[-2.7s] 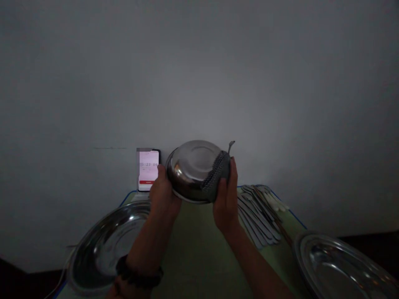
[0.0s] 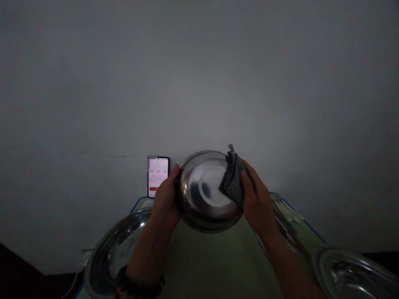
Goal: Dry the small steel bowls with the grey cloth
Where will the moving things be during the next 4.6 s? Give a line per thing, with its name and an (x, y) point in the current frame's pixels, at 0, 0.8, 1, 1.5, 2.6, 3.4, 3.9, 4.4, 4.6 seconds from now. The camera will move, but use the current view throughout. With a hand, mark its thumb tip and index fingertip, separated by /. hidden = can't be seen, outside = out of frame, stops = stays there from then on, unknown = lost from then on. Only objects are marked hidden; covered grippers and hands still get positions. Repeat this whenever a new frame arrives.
small steel bowls (nested): (209, 191) (216, 213) (214, 215) (216, 213) (209, 195) (210, 210) stops
grey cloth: (233, 179) (220, 190) (220, 190) (227, 184) (222, 185) (226, 187) (229, 184) stops
left hand: (182, 167)/(189, 173) (215, 177)/(220, 193) (216, 176)/(221, 196) (218, 176)/(219, 196) (197, 165)/(201, 179) (215, 178)/(212, 200) (213, 177)/(209, 200) (210, 174)/(209, 194) (209, 175)/(209, 195)
right hand: (241, 173)/(236, 159) (217, 191)/(211, 171) (223, 187)/(215, 170) (232, 177)/(224, 168) (219, 192)/(219, 165) (231, 182)/(223, 167) (236, 177)/(225, 167) stops

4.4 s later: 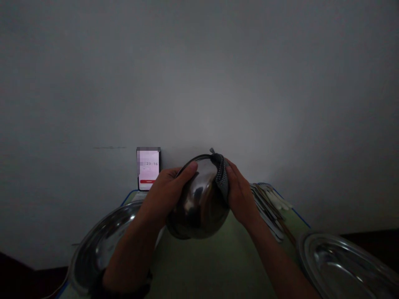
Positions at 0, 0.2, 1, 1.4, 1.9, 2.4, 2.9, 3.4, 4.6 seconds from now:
small steel bowls (nested): (198, 198) (198, 199) (199, 198) (198, 198) (199, 197) (199, 198) (199, 199) (199, 199) (195, 207)
grey cloth: (221, 175) (221, 176) (221, 177) (220, 177) (219, 177) (220, 178) (220, 177) (220, 178) (210, 184)
left hand: (199, 166)/(199, 186) (199, 166)/(199, 187) (199, 164)/(198, 185) (199, 164)/(197, 185) (199, 164)/(198, 185) (201, 165)/(199, 185) (200, 165)/(198, 186) (199, 163)/(196, 187) (208, 170)/(204, 193)
right hand: (228, 168)/(217, 158) (227, 168)/(217, 159) (224, 172)/(218, 157) (223, 172)/(218, 157) (223, 171)/(217, 157) (222, 171)/(216, 158) (222, 172)/(216, 157) (222, 171)/(215, 157) (206, 185)/(203, 160)

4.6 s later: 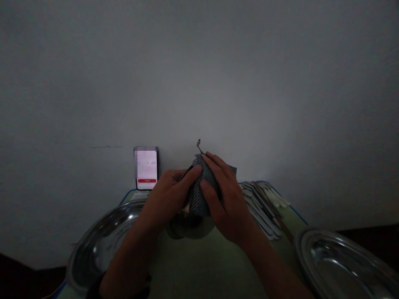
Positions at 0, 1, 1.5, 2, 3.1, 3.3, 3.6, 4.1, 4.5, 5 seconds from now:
small steel bowls (nested): (192, 205) (197, 184) (196, 180) (187, 175) (198, 201) stops
grey cloth: (207, 182) (223, 170) (220, 169) (202, 177) (212, 178) stops
left hand: (206, 168)/(201, 192) (166, 149)/(175, 164) (164, 149)/(175, 159) (165, 150)/(176, 162) (208, 169)/(199, 194) (208, 169)/(200, 195) (208, 168)/(201, 194) (208, 169)/(200, 194) (208, 169)/(199, 194) (203, 165)/(200, 190)
right hand: (203, 183)/(200, 158) (227, 166)/(225, 150) (220, 172)/(227, 149) (194, 193)/(200, 158) (213, 178)/(212, 156) stops

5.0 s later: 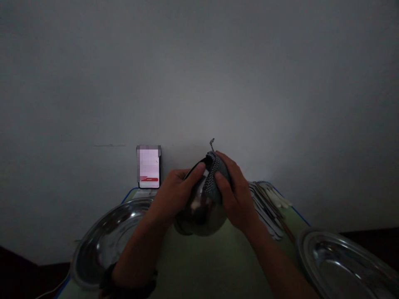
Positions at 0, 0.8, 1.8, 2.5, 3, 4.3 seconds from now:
small steel bowls (nested): (201, 199) (207, 181) (201, 179) (207, 185) hidden (204, 179)
grey cloth: (216, 176) (215, 174) (212, 175) (229, 167) (209, 173) (226, 167)
left hand: (206, 163)/(202, 188) (200, 159)/(210, 181) (190, 155)/(194, 173) (188, 154)/(192, 176) unknown
right hand: (217, 174)/(215, 154) (213, 179)/(210, 153) (206, 181)/(208, 153) (235, 161)/(228, 147) (202, 187)/(205, 151) (230, 167)/(232, 145)

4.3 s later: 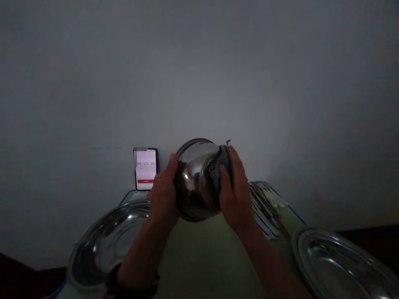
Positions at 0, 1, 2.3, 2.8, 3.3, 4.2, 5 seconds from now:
small steel bowls (nested): (199, 179) (198, 181) (188, 180) (190, 182) (197, 202) (194, 210) (195, 208)
grey cloth: (220, 168) (221, 167) (203, 176) (205, 177) (210, 180) (207, 185) (213, 182)
left hand: (180, 152)/(187, 177) (173, 154)/(182, 162) (181, 153)/(183, 171) (184, 154)/(185, 172) (204, 168)/(195, 191) (206, 181)/(197, 199) (206, 175)/(201, 197)
right hand: (224, 167)/(226, 146) (223, 167)/(224, 148) (201, 184)/(200, 154) (202, 181)/(201, 154) (209, 176)/(203, 159) (205, 183)/(196, 166) (212, 177)/(210, 163)

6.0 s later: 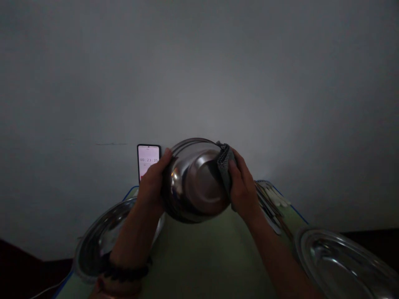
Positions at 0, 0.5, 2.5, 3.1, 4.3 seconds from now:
small steel bowls (nested): (197, 180) (194, 171) (200, 200) (197, 175) (195, 175)
grey cloth: (225, 168) (201, 177) (210, 177) (224, 163) (225, 169)
left hand: (172, 150)/(177, 165) (184, 152)/(183, 177) (209, 169)/(201, 190) (170, 150)/(177, 154) (160, 155)/(171, 155)
right hand: (230, 162)/(227, 148) (199, 187)/(209, 153) (212, 177)/(206, 155) (226, 168)/(231, 143) (226, 163)/(226, 148)

